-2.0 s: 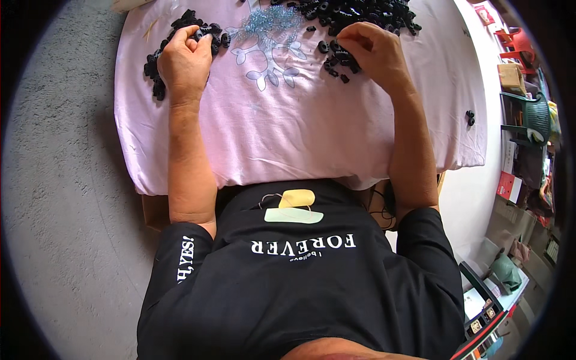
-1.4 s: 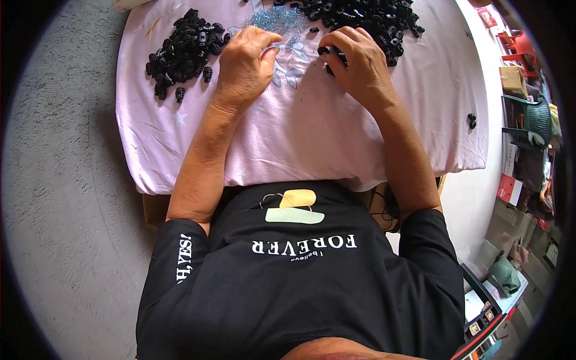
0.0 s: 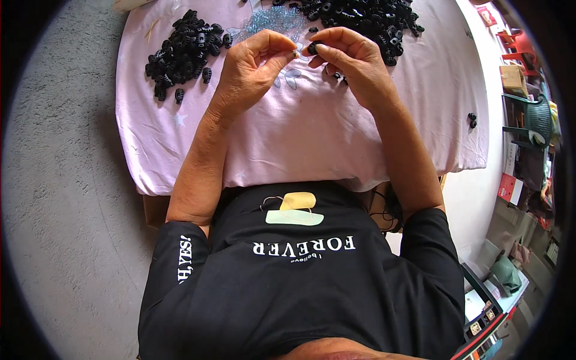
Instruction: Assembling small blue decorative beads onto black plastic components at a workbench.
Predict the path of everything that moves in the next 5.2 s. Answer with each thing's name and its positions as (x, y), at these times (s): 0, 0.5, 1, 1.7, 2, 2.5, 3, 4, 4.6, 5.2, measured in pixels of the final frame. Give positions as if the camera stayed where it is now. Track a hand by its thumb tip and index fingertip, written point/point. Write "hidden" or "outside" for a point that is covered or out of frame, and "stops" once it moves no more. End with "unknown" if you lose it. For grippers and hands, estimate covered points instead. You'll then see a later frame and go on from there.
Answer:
black oval plastic shell: (314, 49) (316, 44) (322, 42) (307, 57) (306, 60) (344, 21) (339, 25) (318, 41) (308, 52) (307, 54)
left hand: (292, 55)/(294, 48) (283, 58)/(282, 54) (290, 58)/(290, 51) (296, 59)/(295, 55) (301, 61)/(298, 58) (334, 101)/(349, 84) (310, 79)/(320, 68) (297, 63)/(295, 56) (295, 56)/(299, 47) (294, 57)/(298, 51)
right hand: (318, 49)/(311, 39) (318, 45)/(315, 40) (324, 42)/(318, 34) (308, 57)/(302, 49) (311, 60)/(302, 55) (354, 26)/(347, 18) (348, 27)/(342, 19) (324, 40)/(316, 33) (314, 51)/(305, 44) (314, 52)/(304, 47)

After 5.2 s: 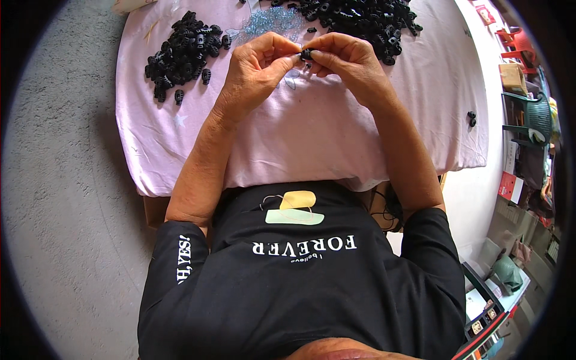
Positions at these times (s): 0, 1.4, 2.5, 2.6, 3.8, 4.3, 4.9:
black oval plastic shell: (307, 55) (310, 53) (298, 56) (292, 54) (254, 55) (256, 54) hidden
black oval plastic shell: hidden hidden hidden hidden hidden (339, 57) (332, 40)
left hand: (294, 57)/(298, 52) (310, 67)/(302, 53) (296, 45)/(298, 51) (290, 42)/(293, 48) (273, 48)/(273, 47) stops
right hand: (314, 53)/(304, 48) (319, 47)/(310, 44) (332, 40)/(325, 33) (338, 36)/(332, 30) (354, 39)/(354, 32) (341, 59)/(341, 52) (335, 45)/(337, 36)

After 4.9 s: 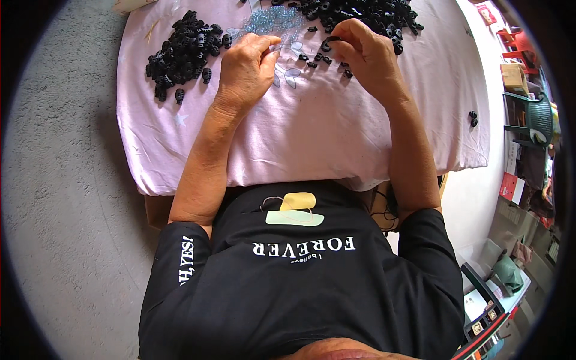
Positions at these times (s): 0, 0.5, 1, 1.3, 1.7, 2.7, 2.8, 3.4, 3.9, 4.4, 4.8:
black oval plastic shell: hidden hidden (238, 61) (209, 71) hidden hidden hidden hidden hidden hidden hidden
black oval plastic shell: (332, 40) (322, 50) (328, 41) (328, 40) (328, 37) (321, 39) (321, 40) (309, 53) (306, 56) (308, 54) (318, 44)
left hand: (274, 51)/(277, 44) (276, 54)/(283, 44) (257, 60)/(259, 56) (224, 68)/(226, 63) (273, 52)/(279, 47) (279, 61)/(278, 57) (279, 59)/(277, 55) (293, 45)/(295, 48) (296, 47)/(296, 49) (304, 50)/(300, 52) (298, 46)/(296, 48)
right hand: (335, 44)/(337, 36) (318, 57)/(318, 44) (324, 47)/(321, 37) (324, 44)/(322, 34) (324, 44)/(323, 30) (323, 45)/(315, 34) (323, 45)/(314, 35) (313, 55)/(303, 48) (312, 56)/(303, 50) (313, 56)/(306, 50) (321, 45)/(315, 39)

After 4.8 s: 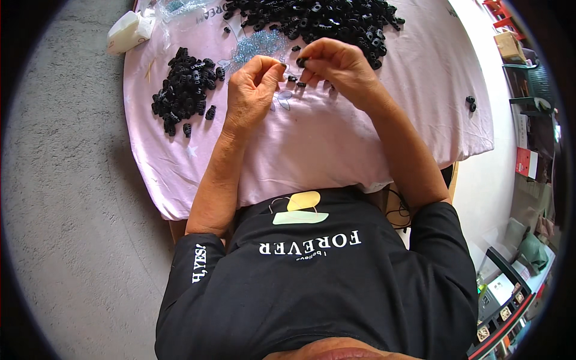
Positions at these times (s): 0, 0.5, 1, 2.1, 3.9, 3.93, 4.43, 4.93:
small black plastic insert: (301, 85) (302, 86) (287, 72) (291, 74) (292, 74) (292, 74) (288, 71) (293, 72)
left hand: (284, 68)/(284, 70) (298, 88)/(299, 82) (284, 74)/(289, 63) (283, 75)/(287, 71) (298, 79)/(293, 74) (298, 80)/(293, 74) (286, 72)/(289, 67) (289, 76)/(291, 71)
right hand: (306, 63)/(299, 58) (311, 56)/(306, 48) (307, 63)/(299, 57) (301, 75)/(295, 68) (305, 70)/(298, 65) stops

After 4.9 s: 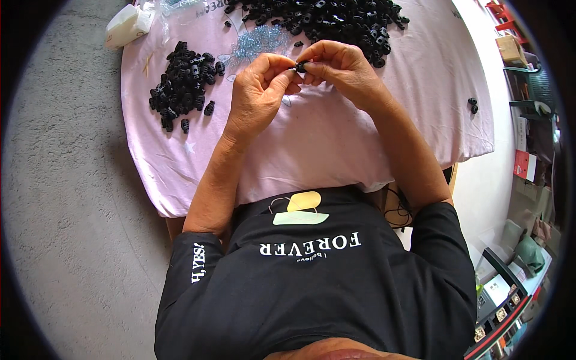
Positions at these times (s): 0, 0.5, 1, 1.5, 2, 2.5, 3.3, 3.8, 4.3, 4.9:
left hand: (290, 72)/(292, 67) (291, 78)/(294, 77) (290, 77)/(293, 79) (296, 74)/(294, 67) (302, 82)/(299, 58) (310, 90)/(306, 64) (314, 86)/(305, 69) (318, 94)/(309, 67) (315, 91)/(307, 68) (305, 84)/(300, 63)

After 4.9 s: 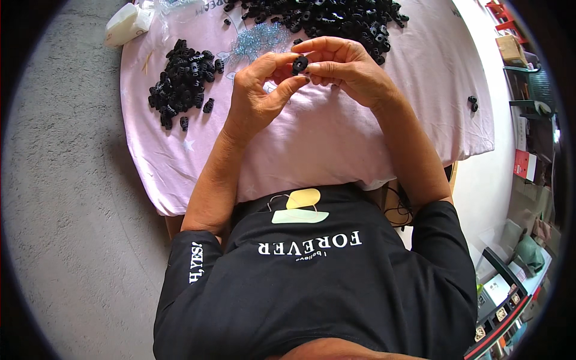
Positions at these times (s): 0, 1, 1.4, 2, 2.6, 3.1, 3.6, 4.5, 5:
black oval plastic shell: (300, 66) (300, 68) (285, 59) (208, 64) hidden hidden hidden hidden hidden
left hand: (305, 81)/(299, 60) (306, 82)/(303, 58) (292, 73)/(281, 54) (221, 65)/(211, 56) (205, 63)/(198, 53) (228, 45)/(224, 33) (212, 43)/(214, 36) (269, 60)/(271, 55) (275, 65)/(279, 60)
right hand: (312, 67)/(295, 51) (310, 64)/(304, 57) (307, 63)/(300, 53) (312, 53)/(312, 47) (304, 75)/(298, 63) (306, 72)/(301, 64) (310, 71)/(306, 63) (326, 49)/(322, 44) (321, 59)/(312, 48)

